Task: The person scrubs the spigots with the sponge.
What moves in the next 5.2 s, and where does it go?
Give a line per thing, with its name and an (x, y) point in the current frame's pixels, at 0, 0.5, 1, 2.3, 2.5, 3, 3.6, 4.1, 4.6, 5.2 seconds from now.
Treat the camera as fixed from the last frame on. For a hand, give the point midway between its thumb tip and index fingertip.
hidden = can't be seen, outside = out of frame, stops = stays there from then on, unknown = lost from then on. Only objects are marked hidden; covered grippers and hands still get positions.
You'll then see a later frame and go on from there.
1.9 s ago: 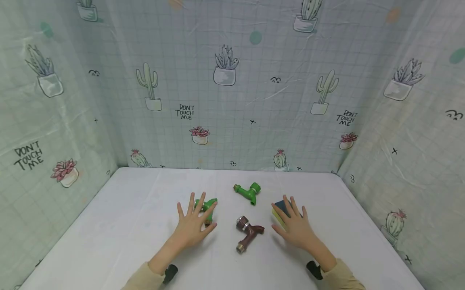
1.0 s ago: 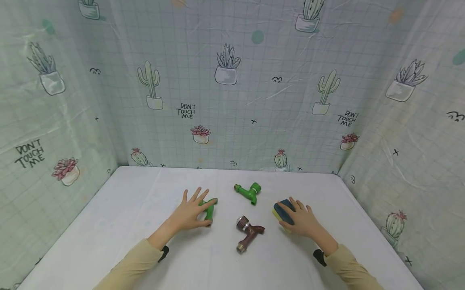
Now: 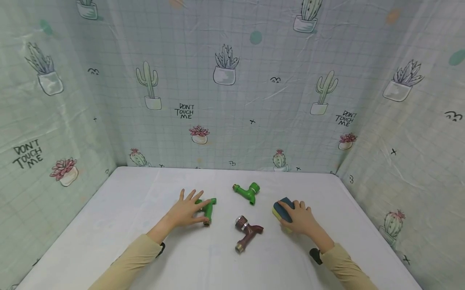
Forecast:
green spigot: (208, 208) (208, 207) (210, 207) (215, 198) (218, 196) (221, 197) (231, 204) (234, 213) (237, 208) (236, 215)
blue and yellow sponge: (283, 210) (285, 211) (285, 209) (271, 206) (268, 205) (259, 198) (248, 199) (242, 202) (254, 199) (245, 202)
left hand: (207, 211) (210, 208) (209, 210) (215, 196) (216, 192) (217, 194) (228, 200) (231, 202) stops
right hand: (279, 212) (282, 212) (281, 209) (266, 207) (264, 206) (256, 200) (245, 202) (238, 207) (249, 201) (240, 206)

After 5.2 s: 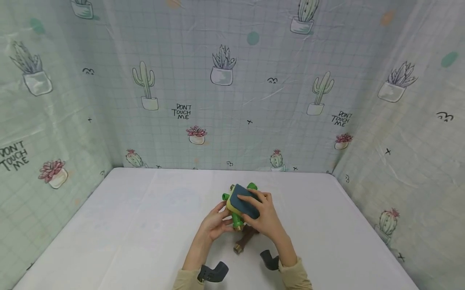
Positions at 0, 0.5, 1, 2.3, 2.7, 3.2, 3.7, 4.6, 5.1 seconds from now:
green spigot: (235, 215) (229, 205) (230, 206) (227, 202) (228, 203) (233, 205) (242, 222) (232, 205) (242, 211)
blue and yellow sponge: (243, 202) (246, 202) (249, 202) (264, 193) (258, 195) (259, 196) (245, 202) (248, 206) (262, 198)
right hand: (239, 206) (242, 208) (246, 209) (260, 201) (254, 203) (254, 201) (242, 208) (241, 215) (254, 205)

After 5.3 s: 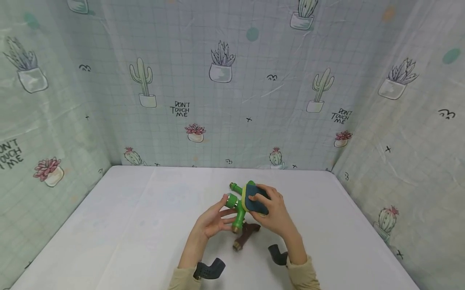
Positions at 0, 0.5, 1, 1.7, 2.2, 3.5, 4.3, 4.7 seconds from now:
green spigot: (239, 207) (231, 202) (235, 203) (229, 204) (233, 205) (235, 195) (227, 187) (229, 189)
blue and yellow sponge: (255, 199) (249, 204) (254, 200) (245, 207) (251, 202) (252, 205) (255, 198) (257, 202)
left hand: (227, 197) (221, 194) (223, 196) (221, 198) (222, 197) (220, 192) (210, 187) (212, 190)

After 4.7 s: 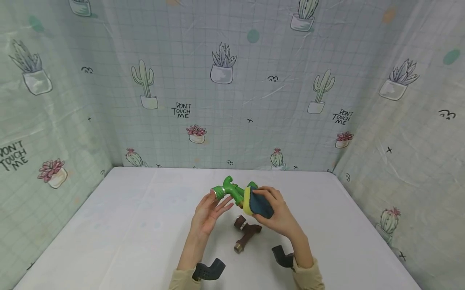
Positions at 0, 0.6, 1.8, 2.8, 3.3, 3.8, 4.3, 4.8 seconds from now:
green spigot: (230, 189) (229, 185) (235, 192) (243, 206) (243, 205) (238, 198) stops
blue and yellow sponge: (258, 202) (262, 195) (261, 192) (261, 189) (259, 183) (264, 186) (257, 198) (274, 191)
left hand: (213, 190) (219, 193) (228, 199) (235, 210) (235, 210) (231, 207) (237, 208) (230, 204)
right hand: (252, 204) (256, 196) (256, 194) (255, 190) (254, 185) (257, 189) (251, 203) (267, 193)

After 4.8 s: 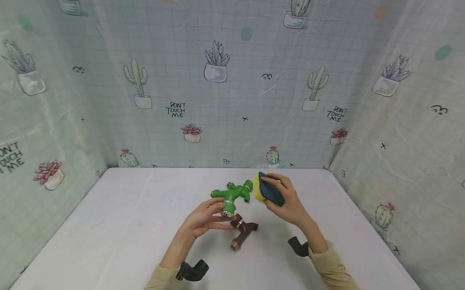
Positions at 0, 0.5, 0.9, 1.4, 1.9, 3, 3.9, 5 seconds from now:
green spigot: (230, 197) (232, 201) (236, 201) (238, 201) (243, 203) (232, 193) (233, 205) (227, 209)
blue and yellow sponge: (268, 188) (252, 190) (256, 190) (259, 190) (259, 196) (258, 197) (254, 199) (248, 202)
left hand: (225, 203) (234, 208) (231, 206) (229, 201) (232, 206) (221, 197) (230, 200) (222, 200)
right hand: (261, 191) (247, 191) (250, 192) (254, 186) (257, 190) (250, 198) (247, 200) (240, 207)

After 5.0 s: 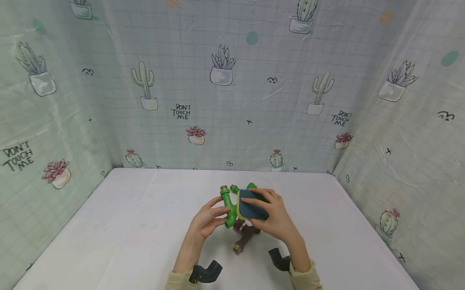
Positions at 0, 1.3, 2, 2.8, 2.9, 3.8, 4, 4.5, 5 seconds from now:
green spigot: (230, 211) (229, 214) (227, 203) (235, 203) (234, 203) (225, 200) (229, 201) (232, 202) (227, 200)
blue and yellow sponge: (252, 205) (251, 202) (252, 199) (258, 195) (257, 196) (247, 206) (251, 202) (255, 200) (248, 204)
left hand: (226, 203) (228, 205) (218, 193) (236, 208) (235, 207) (224, 196) (229, 200) (231, 200) (222, 195)
right hand: (244, 210) (244, 206) (246, 206) (252, 201) (251, 202) (241, 212) (245, 208) (249, 206) (243, 211)

